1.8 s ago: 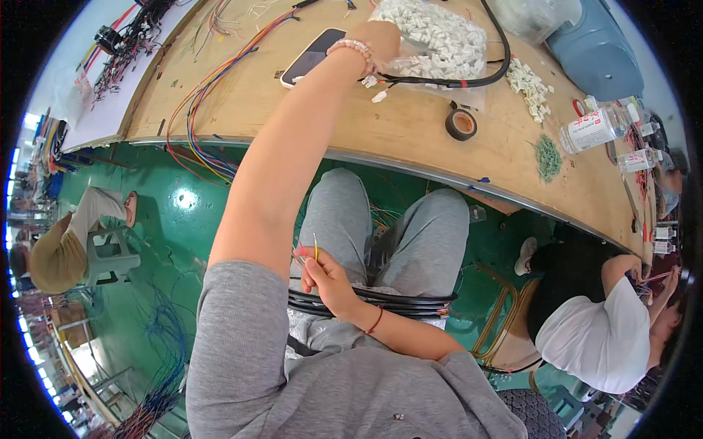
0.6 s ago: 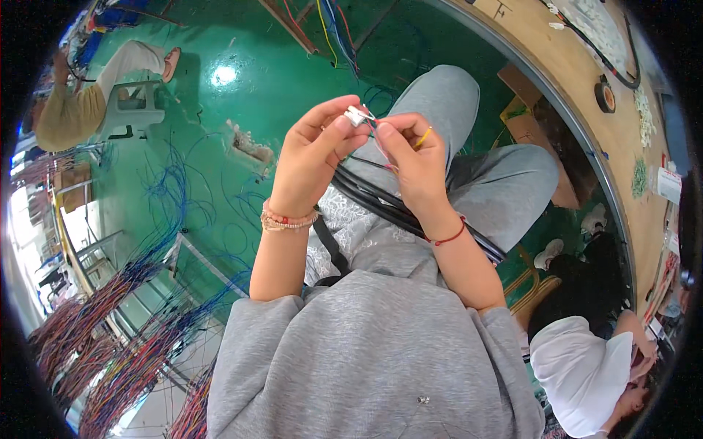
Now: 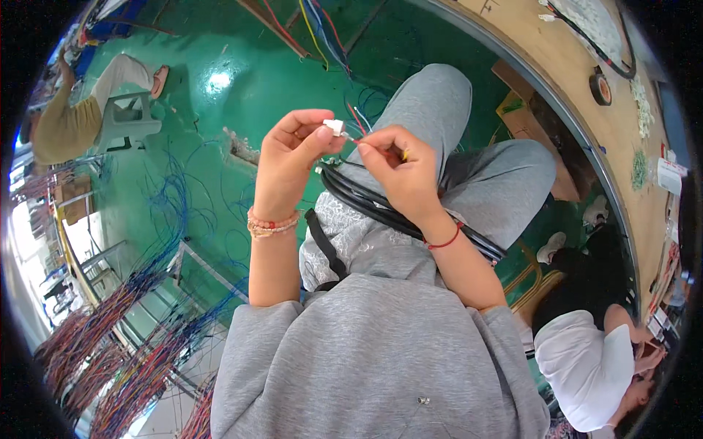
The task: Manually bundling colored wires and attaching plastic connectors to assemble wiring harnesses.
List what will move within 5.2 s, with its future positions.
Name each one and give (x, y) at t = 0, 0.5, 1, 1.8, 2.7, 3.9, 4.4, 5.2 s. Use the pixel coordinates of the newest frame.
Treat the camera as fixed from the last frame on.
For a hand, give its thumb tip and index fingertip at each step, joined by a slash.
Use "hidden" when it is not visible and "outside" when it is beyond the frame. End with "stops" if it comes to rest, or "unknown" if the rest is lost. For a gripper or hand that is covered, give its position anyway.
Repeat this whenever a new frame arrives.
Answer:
black electrical tape roll: (600, 88) (600, 88) (600, 88) (600, 88) (600, 88) (600, 88) (463, 122) (397, 169)
black-sleeved cable with colored wires: (393, 181) (390, 184) (401, 182) (400, 181) (403, 184) (410, 190) (414, 188) (413, 194)
white plastic connector: (334, 127) (342, 135) (351, 136) (353, 129) (368, 147) (340, 128) hidden hidden
left hand: (325, 128)/(330, 116) (333, 134)/(336, 127) (348, 131)/(346, 120) (341, 123)/(351, 117) (364, 142)/(369, 133) (346, 135)/(346, 128) (372, 142)/(382, 139) (385, 157)/(387, 153)
right hand: (364, 149)/(366, 146) (358, 150)/(360, 147) (359, 147)/(360, 146) (385, 131)/(381, 131) (378, 139)/(375, 143) (512, 95)/(531, 89) (464, 142)/(489, 106) (397, 171)/(399, 152)

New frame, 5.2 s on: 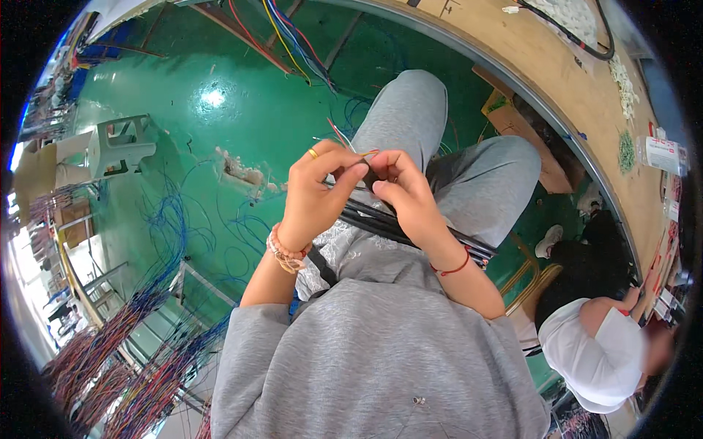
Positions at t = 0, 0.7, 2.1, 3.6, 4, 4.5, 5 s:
black electrical tape roll: (373, 178) (358, 209) (365, 199) (379, 183) (358, 183) (390, 178) (349, 188)
white plastic connector: hidden (333, 178) (340, 174) hidden hidden hidden (319, 170)
left hand: (360, 168)/(362, 163) (336, 183)/(333, 155) (342, 176)/(342, 165) (342, 169)/(345, 167) (337, 167)/(338, 162) (350, 167)/(350, 167) (341, 157)/(338, 158)
right hand: (373, 180)/(374, 161) (356, 174)/(346, 175) (370, 162)/(357, 165) (366, 179)/(367, 157) (370, 177)/(372, 145) (386, 171)/(381, 154) (374, 194)/(362, 173)

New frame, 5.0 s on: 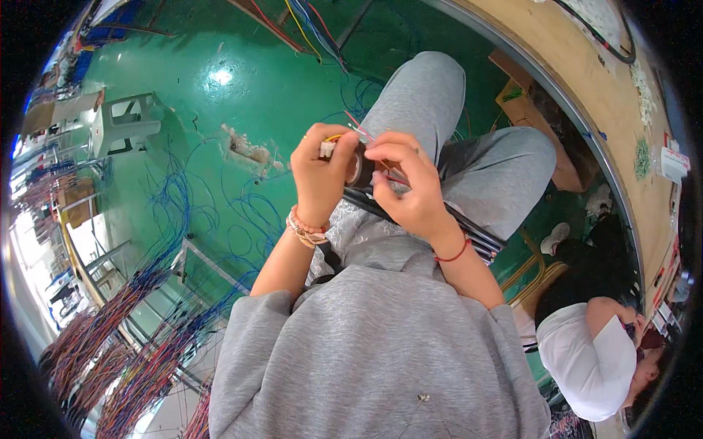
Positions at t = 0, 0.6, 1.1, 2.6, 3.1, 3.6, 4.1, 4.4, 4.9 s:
black electrical tape roll: (359, 168) (382, 151) (379, 168) (395, 147) (384, 165) (413, 144) (425, 164) (415, 170) (596, 89)
white plastic connector: (327, 148) (326, 156) (335, 131) (343, 149) (345, 143) (351, 104) (403, 121) (412, 114) (296, 139)
left hand: (351, 135)/(349, 137) (365, 146)/(367, 146) (370, 138)/(372, 150) (380, 137)/(385, 139) (374, 130)/(381, 132) (388, 137)/(394, 140) (404, 145)/(406, 145) (404, 143)/(402, 143) (349, 145)/(352, 147)
right hand: (385, 177)/(374, 153) (387, 161)/(379, 152) (395, 168)/(388, 150) (411, 165)/(413, 134) (406, 169)/(401, 152) (411, 152)/(406, 139) (411, 166)/(415, 140) (412, 160)/(417, 156) (576, 74)/(593, 61)

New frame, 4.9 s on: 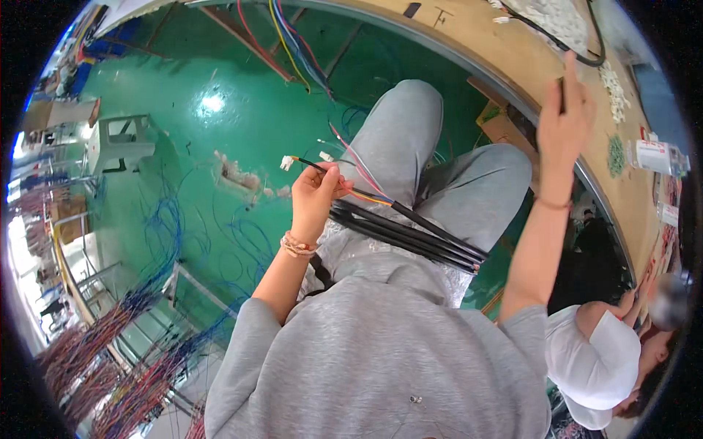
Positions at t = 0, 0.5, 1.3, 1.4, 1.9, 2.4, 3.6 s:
black electrical tape roll: (561, 95) (563, 75) stops
black-sleeved cable with colored wires: (394, 205) (383, 202) (385, 203) (385, 202) (376, 203) (368, 199) (391, 190)
white plastic connector: (287, 162) (301, 176) hidden hidden hidden hidden hidden
left hand: (335, 168)/(338, 170) (337, 185)/(315, 194) (350, 143)/(360, 139) (351, 142)/(360, 138) (348, 152)/(351, 136) (350, 155)/(343, 134) outside
right hand: (539, 85)/(555, 69) (364, 169)/(369, 157) (372, 156)/(367, 154) (369, 156)/(364, 154) (360, 158)/(357, 147) (355, 150)/(351, 141) (379, 139)/(368, 126)

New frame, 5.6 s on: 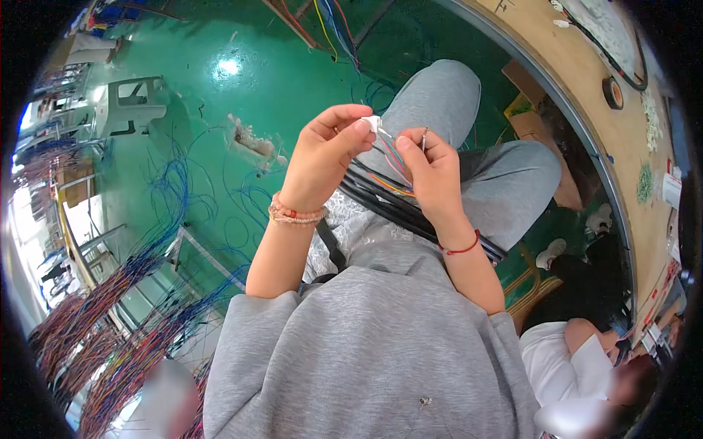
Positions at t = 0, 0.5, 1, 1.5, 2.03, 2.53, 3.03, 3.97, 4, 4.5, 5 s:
black-sleeved cable with colored wires: (410, 188) (406, 186) (411, 191) (404, 189) (408, 189) (409, 189) (402, 188) (404, 187) (405, 186) (395, 189) (406, 193)
white plastic connector: (371, 123) (370, 133) (373, 130) (376, 146) (372, 133) (376, 137) (370, 140) (380, 138) (381, 136) (365, 149) (372, 137)
left hand: (359, 123)/(367, 112) (364, 130)/(365, 122) (365, 137)/(364, 123) (367, 155)/(372, 139) (364, 134)/(365, 119) (371, 138)/(370, 126) (367, 140)/(365, 132) (376, 143)/(375, 134) (377, 140)/(375, 132) (357, 155)/(365, 144) (370, 139)/(373, 134)
right hand: (401, 138)/(395, 144) (392, 151)/(395, 152) (400, 146)/(395, 154) (388, 155)/(388, 159) (405, 143)/(397, 143) (396, 150)/(395, 154) (390, 155)/(394, 156) (387, 147)/(388, 151) (387, 147)/(385, 151) (377, 153)/(381, 149) (386, 148)/(385, 149)

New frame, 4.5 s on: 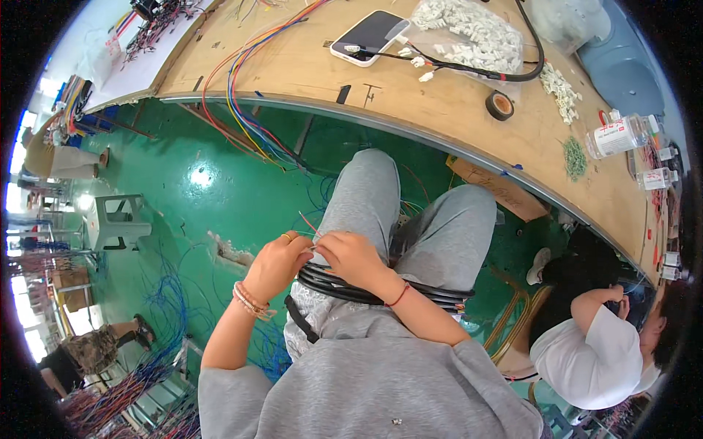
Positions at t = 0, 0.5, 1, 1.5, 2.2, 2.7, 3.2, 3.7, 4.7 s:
black electrical tape roll: (500, 105) (500, 105) (486, 110) (332, 266) (333, 269) (337, 297) (344, 294) (335, 288) (338, 277)
black-sleeved cable with colored wires: (343, 274) (353, 275) (375, 273) (362, 275) (363, 275) (365, 271) (365, 269) (372, 274) (374, 271)
white plastic connector: (311, 250) (315, 239) hidden hidden hidden hidden hidden (320, 273) hidden
left hand: (306, 256)/(309, 246) (313, 241)/(315, 236) (302, 246)/(313, 247) (315, 253)/(322, 250) (325, 261)/(323, 258) (329, 280)/(331, 271) (324, 275)/(332, 268) (314, 270)/(317, 260) (326, 267)/(328, 265)
right hand: (321, 250)/(323, 246) (325, 245)/(327, 245) (477, 128)/(489, 120) (345, 284)/(343, 268) (336, 264)/(335, 265) (340, 267)/(328, 273) (337, 274)/(326, 283) (331, 268)/(324, 269) (337, 257)/(334, 261)

